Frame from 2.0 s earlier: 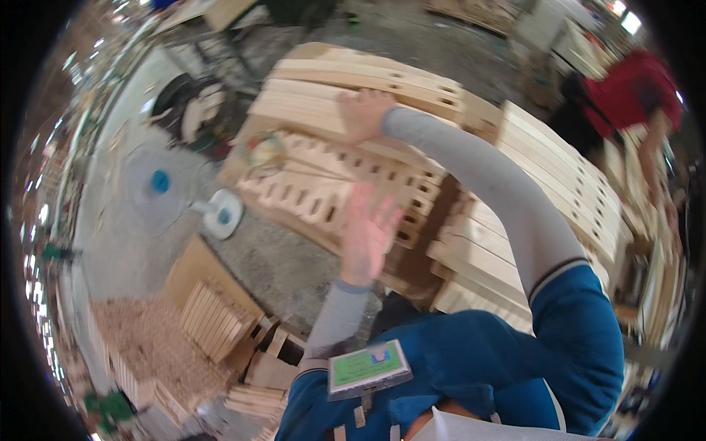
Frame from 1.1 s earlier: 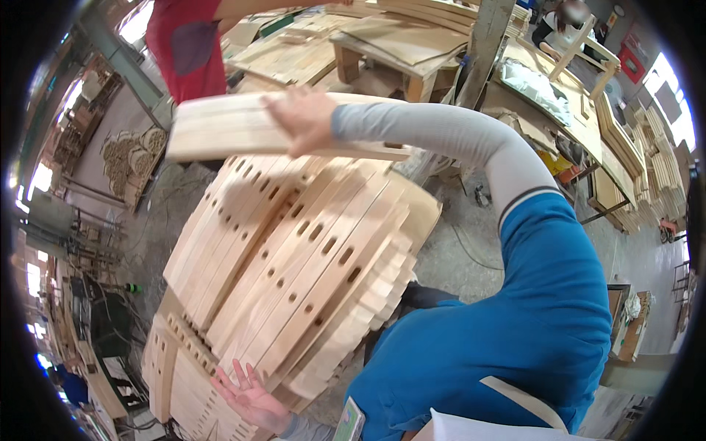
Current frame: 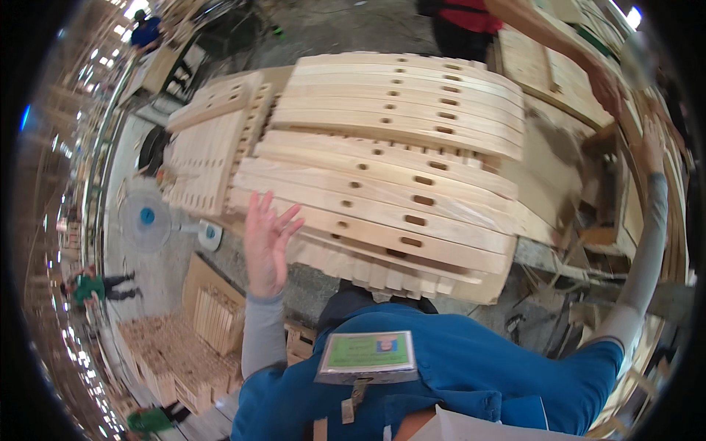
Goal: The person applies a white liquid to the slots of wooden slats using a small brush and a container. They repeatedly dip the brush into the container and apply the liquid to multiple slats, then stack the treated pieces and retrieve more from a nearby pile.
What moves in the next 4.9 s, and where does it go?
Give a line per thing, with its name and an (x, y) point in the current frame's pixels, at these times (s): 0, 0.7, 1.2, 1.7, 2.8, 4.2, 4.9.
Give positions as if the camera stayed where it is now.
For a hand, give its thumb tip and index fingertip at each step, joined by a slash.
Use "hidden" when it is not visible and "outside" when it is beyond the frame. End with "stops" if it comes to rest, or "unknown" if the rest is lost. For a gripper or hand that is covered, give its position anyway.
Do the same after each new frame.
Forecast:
bundle of slotted wooden slats: (214, 100) (211, 110) (217, 111) (402, 43) (620, 152) hidden hidden
thin wooden glue brush: (174, 183) (174, 183) (174, 183) (174, 183) (174, 183) (164, 158) (152, 168)
left hand: (267, 214)/(258, 192) (177, 270)/(180, 260) (178, 307)/(181, 299) (191, 239)/(198, 222) (204, 274)/(201, 248) (146, 215)/(151, 209) (165, 153)/(168, 154)
right hand: (635, 145)/(641, 111) (214, 113)/(210, 83) (206, 127)/(205, 118) (374, 57)/(382, 32) (606, 117)/(610, 96) (172, 173)/(163, 172) (156, 187)/(155, 176)

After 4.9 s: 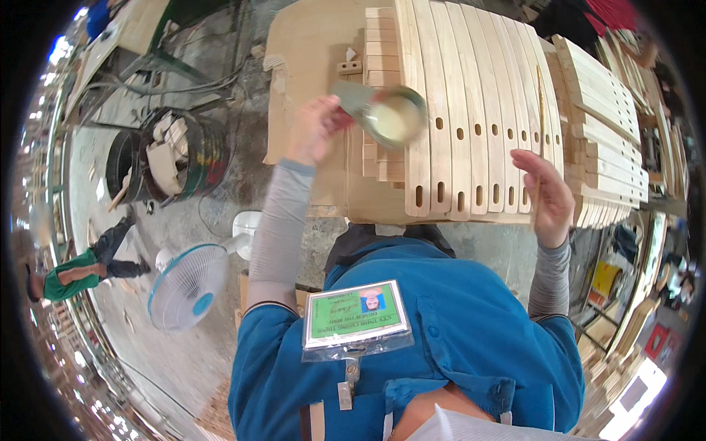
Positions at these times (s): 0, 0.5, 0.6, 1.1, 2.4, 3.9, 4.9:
glue cup with sandpaper sheet: (392, 116) (344, 88) stops
thin wooden glue brush: (542, 138) (343, 161) (339, 157) hidden hidden hidden hidden
large bundle of curved wooden slats: hidden hidden hidden hidden (339, 365) (354, 349) (359, 347)
left hand: (331, 97)/(337, 100) (332, 52)/(335, 53) (332, 53)/(334, 52) (296, 206)/(295, 199) (400, 348)/(406, 346) unknown
right hand: (527, 176)/(524, 152) (349, 203)/(335, 180) (341, 189)/(333, 169) (354, 186)/(338, 165) (363, 320)/(361, 315) (356, 309)/(354, 309) (354, 333)/(359, 321)

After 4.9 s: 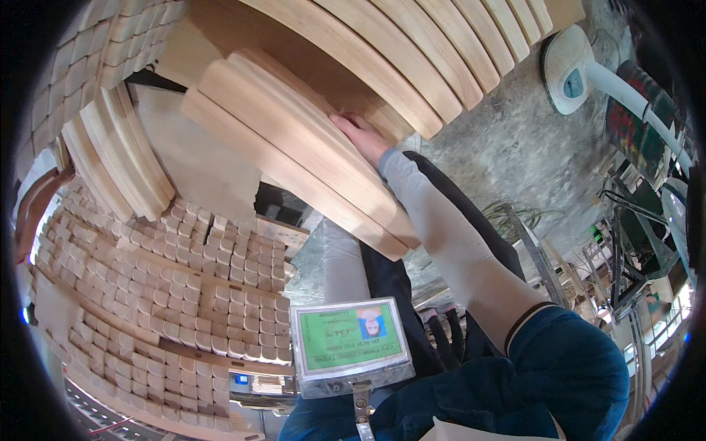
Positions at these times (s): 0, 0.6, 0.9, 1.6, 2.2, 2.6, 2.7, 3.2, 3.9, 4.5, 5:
large bundle of curved wooden slats: (303, 154) outside outside outside (515, 428) (520, 416) (522, 416) (526, 407) (520, 414) (514, 419) (518, 410)
right hand: (332, 113)/(338, 116) (491, 336)/(465, 269) outside/(568, 420) outside (537, 420)/(539, 413) (537, 401)/(536, 393) (539, 402)/(537, 392) (525, 408)/(528, 402) (483, 438)/(484, 432) outside (500, 422)/(508, 424)

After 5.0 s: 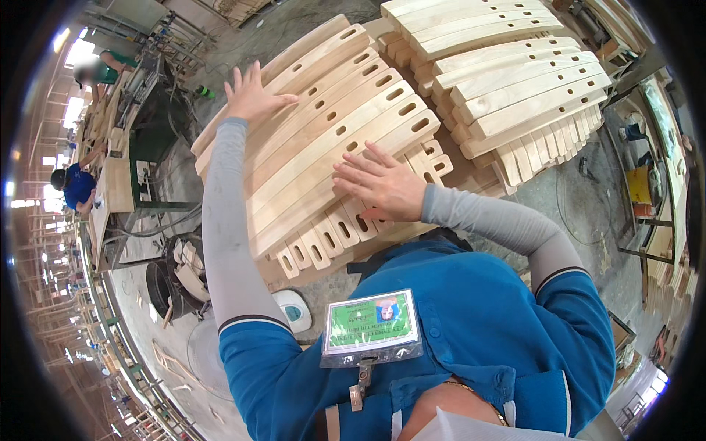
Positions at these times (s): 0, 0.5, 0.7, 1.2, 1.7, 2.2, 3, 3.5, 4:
large bundle of curved wooden slats: (318, 149) (325, 141) (327, 139) (308, 128) (308, 128) (308, 128) (308, 128) (308, 128) (308, 140)
curved slotted wooden slat: (265, 75) (272, 71) (264, 71) (245, 74) (226, 90) (232, 77) (247, 82) (257, 73) (273, 80)
curved slotted wooden slat: hidden hidden (285, 76) (281, 75) (278, 82) (285, 80) (289, 78) (290, 88) (279, 94)
left hand: (294, 98)/(257, 62) (279, 77)/(269, 74) (277, 75)/(268, 67) (256, 84)/(254, 61) (235, 105)/(231, 79) (240, 92)/(231, 66) (254, 89)/(249, 84) (261, 84)/(261, 70) (212, 113)/(217, 113)
right hand: (368, 214)/(343, 180) (360, 193)/(340, 173) (361, 194)/(341, 173) (359, 38)/(367, 38) (358, 39)/(357, 44) (346, 38)/(353, 42) (358, 41)/(356, 38) (364, 47)/(359, 42) (371, 22)/(365, 25)

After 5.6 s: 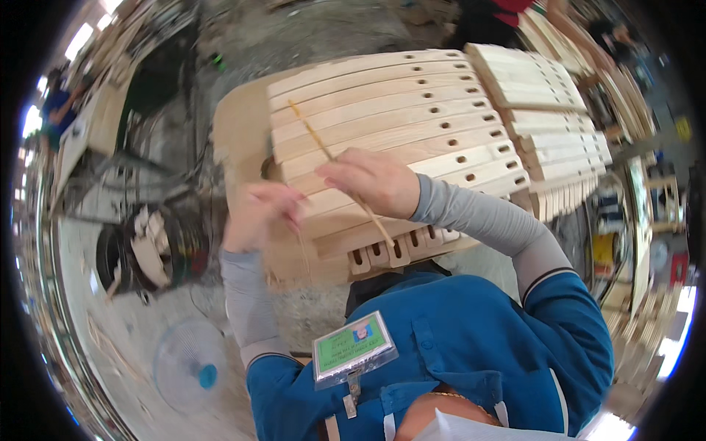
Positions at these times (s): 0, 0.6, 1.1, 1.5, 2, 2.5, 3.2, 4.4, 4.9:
glue cup with sandpaper sheet: (270, 170) (196, 181) (146, 191) (408, 164) (448, 149) (404, 133) (347, 135) (354, 131) (396, 130)
thin wooden glue brush: (340, 171) (531, 187) (562, 145) (572, 141) (546, 148) (478, 98) (409, 23) (416, 35) (518, 84)
left hand: (289, 193)/(298, 199) (258, 146)/(268, 146) (147, 234)/(149, 217) (387, 197)/(372, 166) (416, 175)/(408, 148) (377, 157)/(368, 136) (325, 167)/(317, 149) (330, 161)/(323, 142) (369, 162)/(359, 134)
right hand: (340, 188)/(319, 170) (524, 183)/(522, 175) (563, 155)/(566, 143) (582, 141)/(583, 135) (544, 155)/(539, 144) (500, 82)/(491, 86) (400, 16)/(407, 18) (407, 27)/(414, 27) (522, 81)/(512, 79)

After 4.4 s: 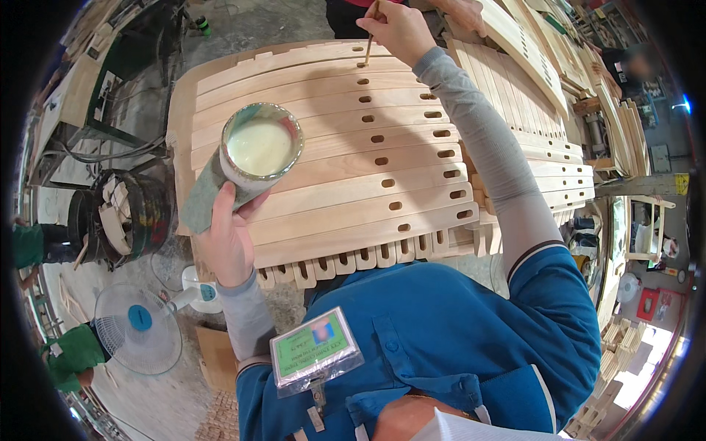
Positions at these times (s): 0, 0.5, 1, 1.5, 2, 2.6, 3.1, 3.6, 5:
glue cup with sandpaper sheet: (259, 148) (290, 160) (313, 156) (268, 49) (259, 58) (244, 120) (258, 146) (293, 153) (270, 161)
thin wooden glue brush: (372, 28) (455, 115) (429, 149) (411, 28) (373, 33) (402, 56) (375, 51) (452, 127) (395, 69)
left hand: (224, 184)/(224, 159) (242, 201)/(240, 165) (265, 192)/(266, 160) (239, 68)/(246, 58) (224, 81)/(230, 67) (211, 161)/(208, 136) (224, 189)/(216, 161) (246, 196)/(237, 164) (237, 199)/(236, 177)
right hand: (361, 17)/(372, 17) (464, 111)/(448, 106) (449, 137)/(443, 142) (395, 22)/(403, 29) (355, 44)/(368, 43) (387, 52)/(395, 59) (360, 57)/(372, 53) (456, 119)/(442, 113) (373, 75)/(387, 78)

